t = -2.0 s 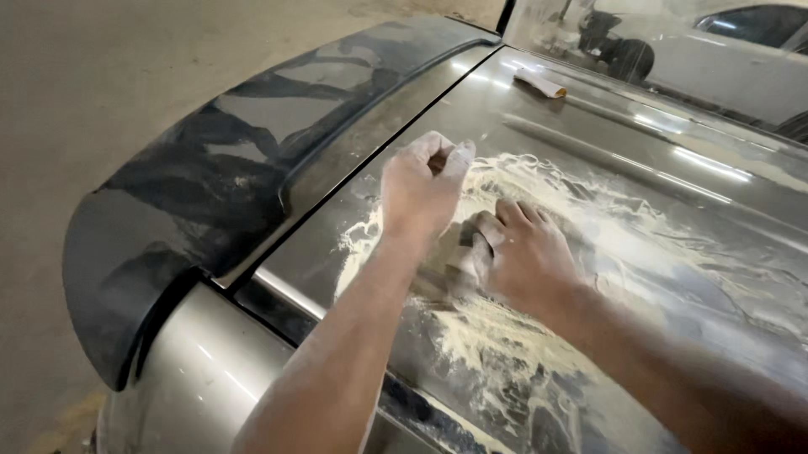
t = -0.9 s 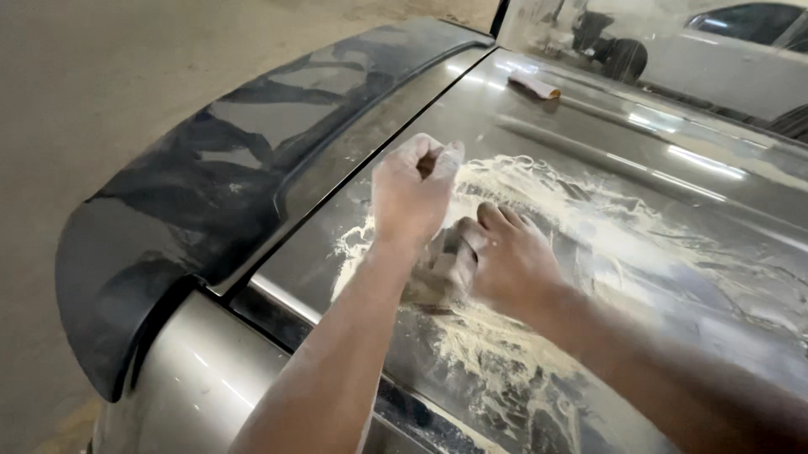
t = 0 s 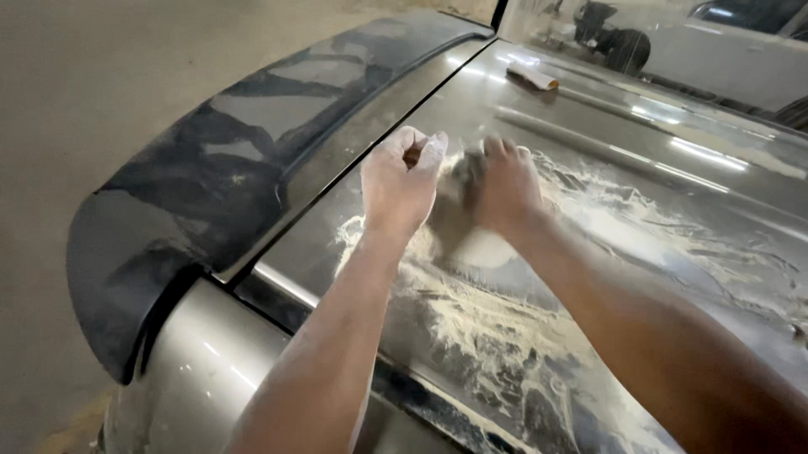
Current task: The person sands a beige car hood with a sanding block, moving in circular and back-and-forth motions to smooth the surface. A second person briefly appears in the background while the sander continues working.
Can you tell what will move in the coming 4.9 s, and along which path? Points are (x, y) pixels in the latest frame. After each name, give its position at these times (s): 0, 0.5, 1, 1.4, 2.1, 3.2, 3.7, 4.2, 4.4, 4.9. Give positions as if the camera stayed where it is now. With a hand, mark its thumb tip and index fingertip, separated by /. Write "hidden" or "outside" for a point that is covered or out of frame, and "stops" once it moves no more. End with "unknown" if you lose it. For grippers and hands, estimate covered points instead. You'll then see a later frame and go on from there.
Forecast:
dark sanding block with white sandpaper: (477, 177) (487, 174) (505, 186) (527, 209) (527, 204) (506, 172) (479, 181) (474, 174) (462, 209) (468, 197)
right hand: (463, 179)/(470, 164) (493, 176)/(500, 166) (508, 171)/(513, 158) (526, 220)/(524, 217) (532, 205)/(538, 191) (507, 185)/(508, 142) (480, 173)/(487, 158) (463, 167)/(473, 157) (454, 217)/(468, 190) (466, 209)/(473, 179)

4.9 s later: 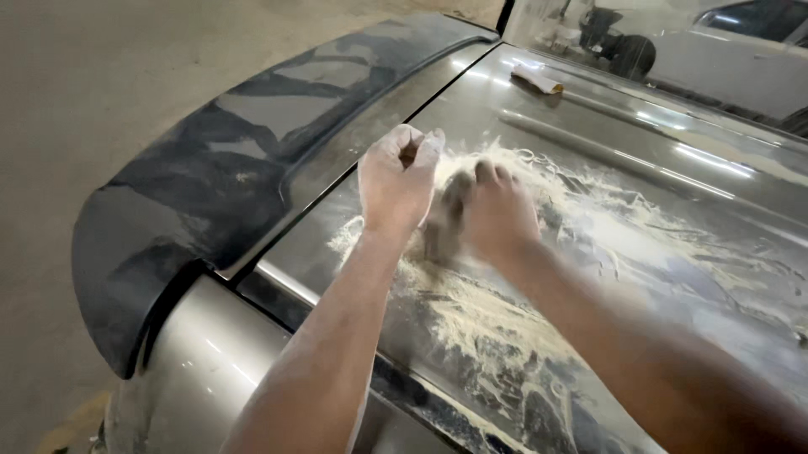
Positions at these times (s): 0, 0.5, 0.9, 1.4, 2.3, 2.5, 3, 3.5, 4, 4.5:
dark sanding block with white sandpaper: (467, 202) (480, 180) (514, 281) (550, 308) (595, 262) (584, 265) (550, 305) (543, 291) (533, 279) (520, 278)
left hand: (437, 135)/(429, 162) (440, 136)/(434, 161) (463, 171)/(449, 164) (492, 241)/(448, 182) (469, 254)/(455, 222) (516, 287)/(492, 305) (530, 351)/(541, 270) (533, 329)/(545, 258) (526, 307)/(534, 268) (515, 296)/(506, 259)
right hand: (465, 214)/(473, 184) (469, 176)/(477, 169) (513, 279)/(509, 272) (529, 342)/(548, 285) (572, 280)/(605, 247) (560, 287)/(591, 248) (536, 333)/(595, 236) (545, 322)/(571, 262) (565, 294)/(581, 253) (579, 271)/(589, 241)

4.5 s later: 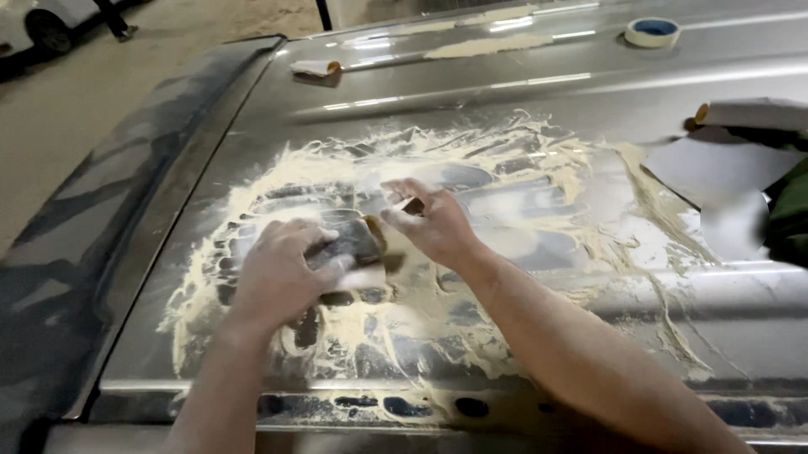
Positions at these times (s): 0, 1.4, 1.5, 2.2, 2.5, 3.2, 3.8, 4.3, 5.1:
dark sanding block with white sandpaper: (343, 247) (304, 214) (301, 212) (305, 226) (279, 241) (287, 242) (295, 232) (294, 224) (284, 228)
left hand: (343, 264)/(327, 239) (276, 220)/(300, 202) (273, 218)/(316, 206) (282, 218)/(332, 202) (278, 215)/(260, 206) (308, 250)/(304, 228) (314, 245)/(311, 230) (317, 227)/(314, 211) (266, 269)/(269, 203)
right hand: (384, 214)/(384, 184) (319, 248)/(294, 228) (316, 255)/(285, 228) (310, 264)/(313, 213) (327, 238)/(320, 205) (354, 199)/(363, 176) (349, 202)/(358, 183) (347, 213)/(354, 189) (313, 250)/(300, 204)

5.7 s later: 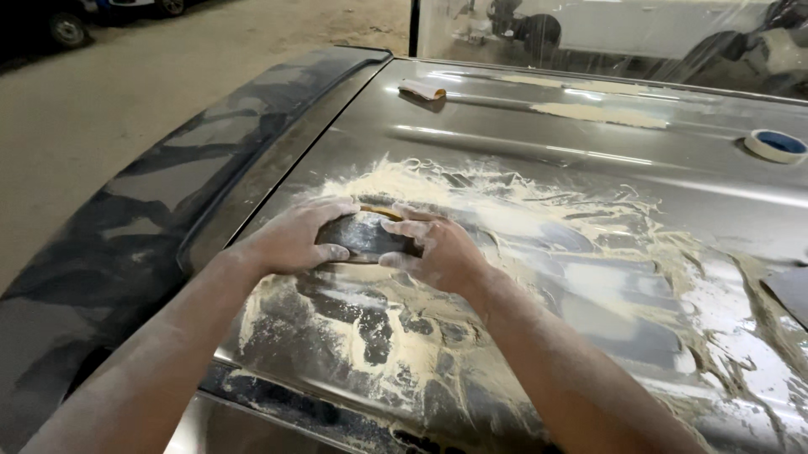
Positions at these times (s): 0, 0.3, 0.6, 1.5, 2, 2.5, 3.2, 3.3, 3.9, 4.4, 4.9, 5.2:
dark sanding block with white sandpaper: (364, 236) (364, 238) (369, 233) (373, 229) (378, 242) (384, 265) (380, 237) (377, 213) (384, 245) (385, 261) (383, 272) (381, 228)
left hand: (342, 256)/(354, 206) (343, 259)/(351, 210) (348, 270)/(351, 221) (328, 241)/(351, 216) (327, 258)/(356, 234) (329, 276)/(359, 253) (334, 251)/(360, 231) (337, 223)/(361, 205) (334, 262)/(360, 248) (340, 271)/(358, 260) (338, 284)/(358, 276) (335, 246)/(359, 227)
right hand: (380, 266)/(384, 226) (383, 290)/(387, 227) (385, 266)/(396, 226) (390, 255)/(386, 214) (400, 265)/(393, 231) (409, 281)/(401, 249) (408, 260)/(407, 223) (388, 235)/(388, 199) (410, 263)/(401, 230) (404, 272)/(398, 240) (405, 291)/(402, 251) (403, 254)/(400, 238)

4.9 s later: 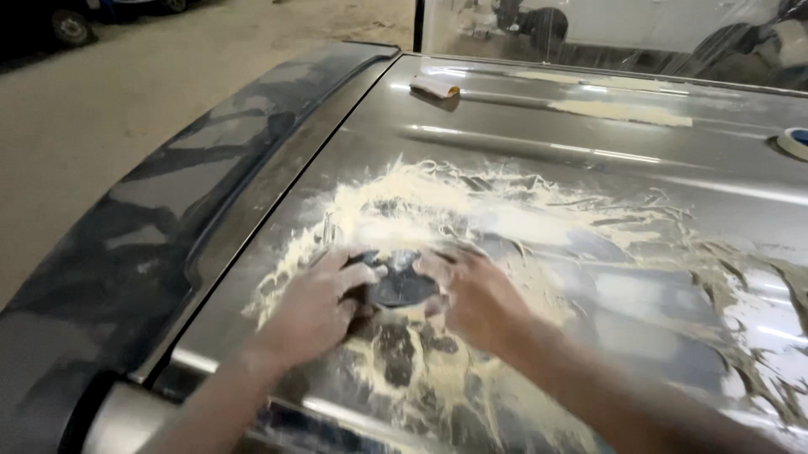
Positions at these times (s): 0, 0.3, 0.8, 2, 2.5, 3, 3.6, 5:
dark sanding block with white sandpaper: (398, 280) (395, 234) (388, 239) (379, 229) (386, 232) (394, 237) (393, 279) (389, 287)
left hand: (351, 292)/(372, 284) (348, 252)/(373, 233) (356, 253)/(365, 225) (352, 239)/(368, 220) (357, 242)/(369, 216) (354, 250)/(370, 230) (358, 290)/(364, 257) (334, 307)/(354, 282)
right hand: (421, 300)/(417, 258) (418, 261)/(414, 243) (413, 264)/(417, 219) (403, 257)/(418, 219) (401, 261)/(430, 241) (412, 266)/(430, 242) (407, 303)/(414, 255) (408, 299)/(400, 261)

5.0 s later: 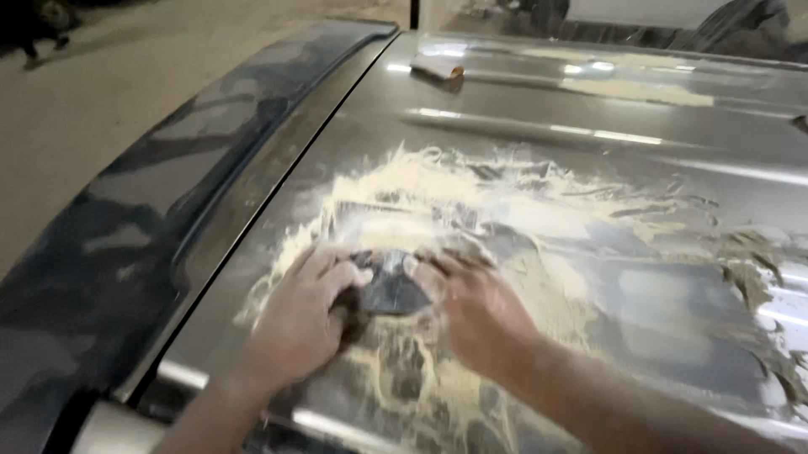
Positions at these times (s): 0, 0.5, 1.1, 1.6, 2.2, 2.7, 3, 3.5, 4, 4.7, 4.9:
dark sanding block with white sandpaper: (391, 285) (395, 279) (403, 253) (409, 245) (403, 264) (303, 155) (265, 162) (292, 154) (334, 149) (378, 212) (393, 249)
left hand: (333, 307)/(354, 280) (347, 297)/(364, 272) (356, 254)/(373, 237) (357, 255)/(374, 237) (391, 300)/(378, 269) (289, 142)/(278, 161) (246, 140)/(245, 162) (277, 143)/(267, 161) (326, 149)/(306, 162) (373, 236)/(345, 202) (391, 277)/(381, 227)
right hand: (413, 298)/(404, 256) (427, 301)/(420, 262) (438, 276)/(428, 238) (439, 269)/(437, 233) (450, 300)/(461, 245) (333, 344)/(352, 274) (315, 331)/(335, 246) (438, 306)/(454, 271) (366, 344)/(412, 253) (423, 289)/(427, 301) (437, 265)/(463, 217)

